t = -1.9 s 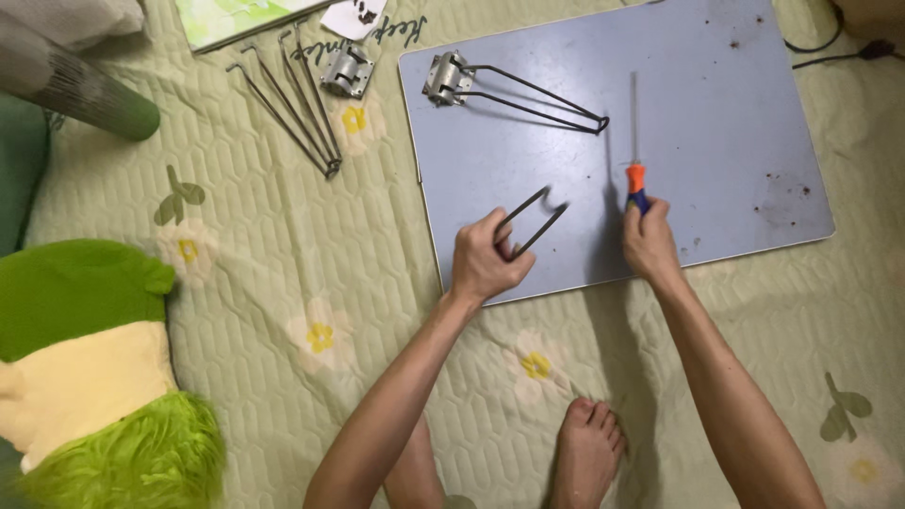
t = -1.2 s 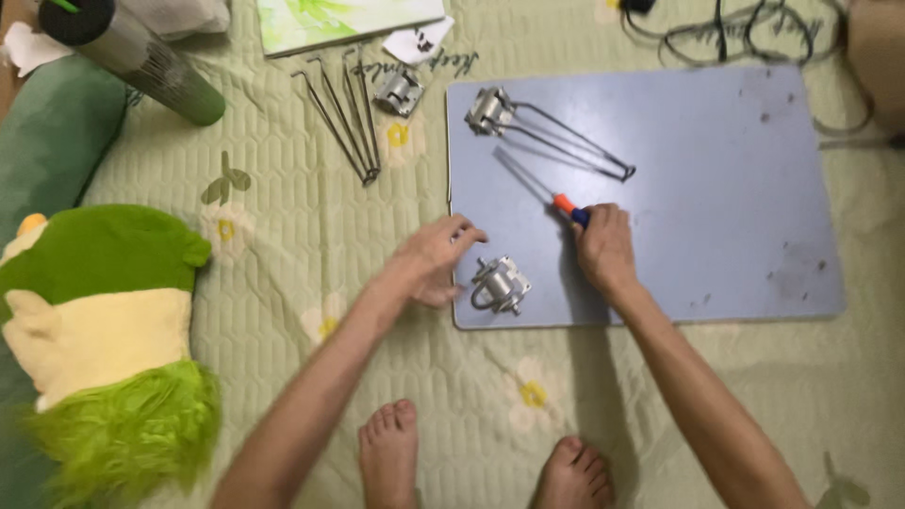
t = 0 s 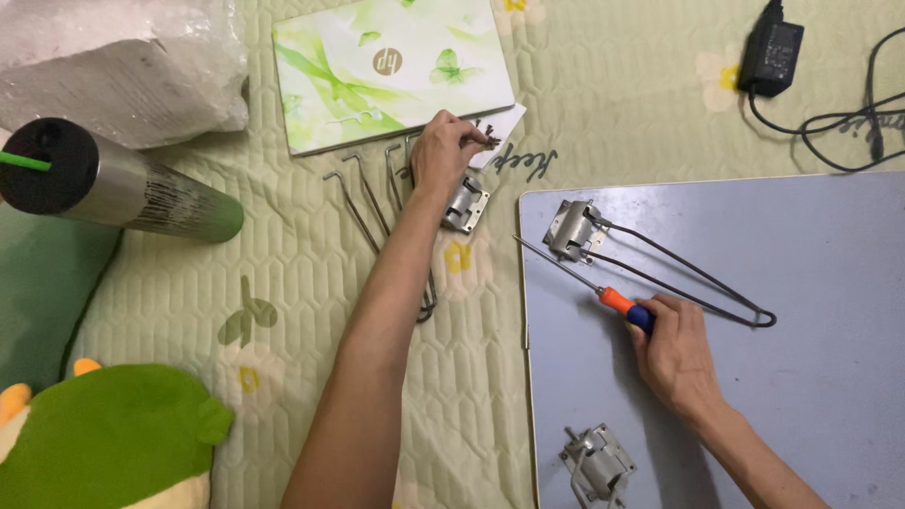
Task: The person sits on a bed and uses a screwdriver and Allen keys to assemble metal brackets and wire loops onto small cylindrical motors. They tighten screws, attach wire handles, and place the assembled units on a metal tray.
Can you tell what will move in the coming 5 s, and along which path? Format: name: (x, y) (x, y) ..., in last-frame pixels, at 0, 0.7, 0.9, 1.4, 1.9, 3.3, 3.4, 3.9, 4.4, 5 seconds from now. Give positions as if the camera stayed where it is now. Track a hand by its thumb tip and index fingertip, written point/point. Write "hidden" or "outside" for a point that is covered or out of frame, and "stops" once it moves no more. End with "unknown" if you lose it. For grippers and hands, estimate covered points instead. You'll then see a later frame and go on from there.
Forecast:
orange and blue screwdriver: (600, 291) (625, 294) (674, 358) outside outside outside outside (753, 487) (715, 443) (704, 442)
small dark screw: (489, 140) (499, 125) (569, 180) (678, 396) (684, 428) (673, 369) (662, 395) hidden hidden hidden
left hand: (481, 149)/(482, 139) (494, 127)/(492, 117) (552, 193)/(559, 167) (678, 427)/(669, 324) (690, 459)/(656, 331) (553, 342)/(559, 319) (582, 378)/(587, 360) (713, 508)/(746, 462) (680, 452)/(699, 419) (671, 450)/(693, 418)
right hand: (633, 329)/(647, 303) (661, 339)/(680, 313) (713, 418)/(731, 392) outside outside outside outside (729, 491)/(765, 470) (690, 446)/(729, 431) (678, 447)/(721, 431)

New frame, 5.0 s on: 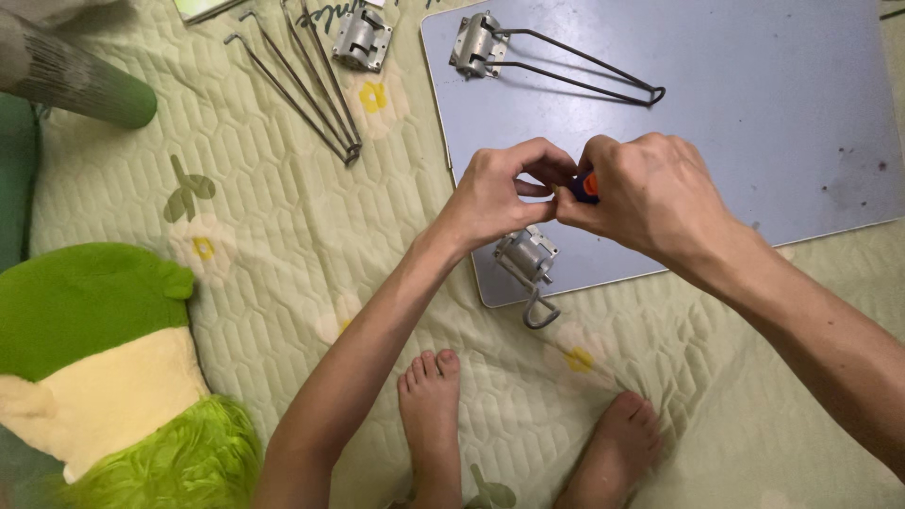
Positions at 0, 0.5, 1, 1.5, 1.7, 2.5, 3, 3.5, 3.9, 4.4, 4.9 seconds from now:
orange and blue screwdriver: (584, 187) (579, 186) (564, 182) (563, 193) (565, 194) (574, 200) (571, 207) (561, 206) (579, 208) (573, 209) (566, 209)
left hand: (559, 204)/(572, 167) (555, 201)/(571, 166) (561, 206)/(562, 167) (582, 226)/(563, 190) (577, 225)/(577, 197) (601, 215)/(579, 173) (570, 229)/(575, 167) (596, 230)/(583, 203) (593, 244)/(594, 204) (572, 231)/(563, 206) (569, 225)/(570, 186)
right hand: (561, 195)/(599, 175) (558, 195)/(598, 177) (556, 203)/(566, 148) (547, 198)/(622, 211) (549, 192)/(615, 207) (564, 199)/(632, 188) (587, 217)/(580, 188) (540, 201)/(602, 211) (583, 230)/(597, 199) (547, 198)/(603, 215) (578, 224)/(613, 203)

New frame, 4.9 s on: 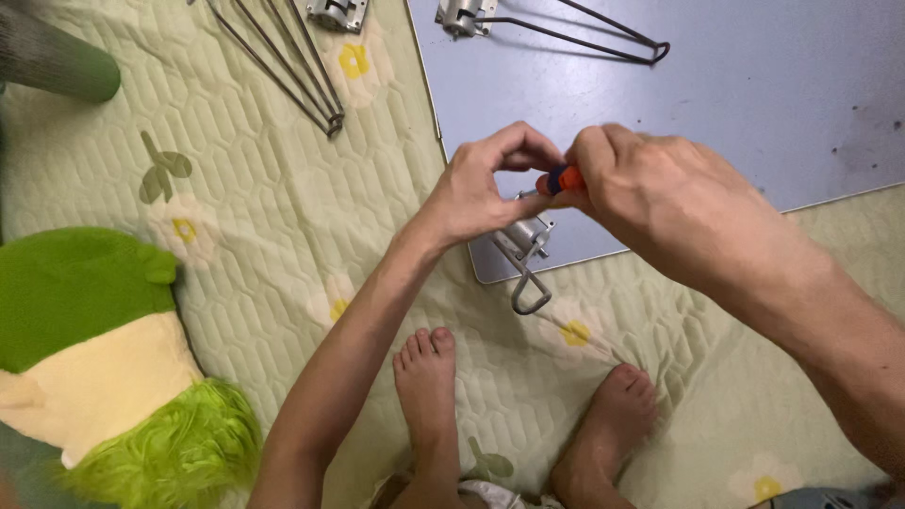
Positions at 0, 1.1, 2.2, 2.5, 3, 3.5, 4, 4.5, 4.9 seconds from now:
orange and blue screwdriver: (557, 181) (552, 193) (561, 185) (561, 168) (560, 189) (552, 194) (535, 207) (542, 195) (640, 154)
left hand: (559, 197)/(561, 155) (558, 216)/(552, 174) (553, 208)/(559, 174) (555, 190)/(548, 158) (555, 205)/(548, 179) (554, 201)/(549, 169) (542, 217)/(529, 190) (540, 210)/(537, 175) (476, 195)/(494, 169)
right hand: (570, 198)/(608, 175) (557, 209)/(583, 183) (554, 206)/(573, 171) (553, 188)/(573, 156) (561, 213)/(564, 171) (539, 211)/(583, 185) (548, 221)/(529, 177) (537, 219)/(544, 178) (752, 148)/(771, 112)

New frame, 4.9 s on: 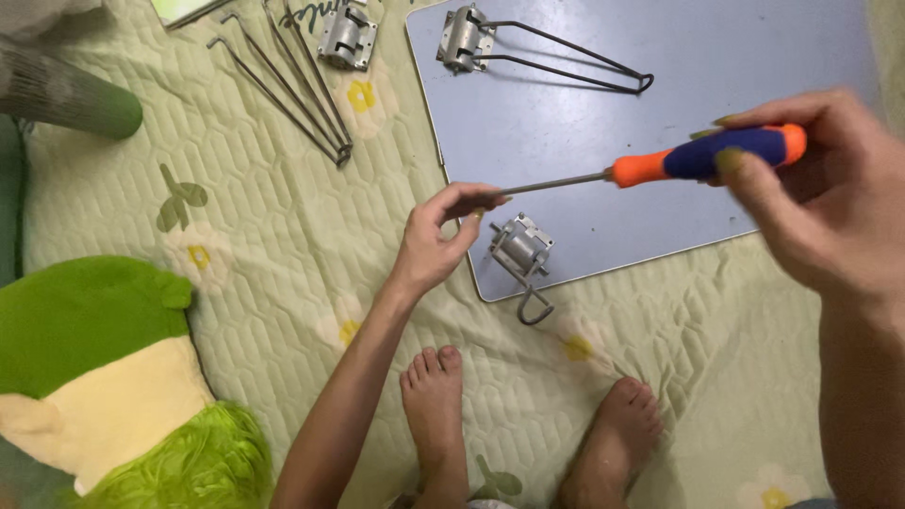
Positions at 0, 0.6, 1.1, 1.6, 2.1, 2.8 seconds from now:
orange and blue screwdriver: (629, 171) (585, 169) (589, 174) (573, 178) (584, 175) (598, 204)
small dark screw: hidden hidden hidden outside outside (471, 98)
left hand: (479, 213)/(496, 189) (394, 25)/(388, 19) outside outside (387, 3)/outside (453, 100)/(444, 71)
right hand: (728, 162)/(744, 131) (591, 214)/(581, 200) (586, 207)/(591, 200) (575, 206)/(578, 204) (586, 206)/(588, 200) (614, 238)/(629, 215)

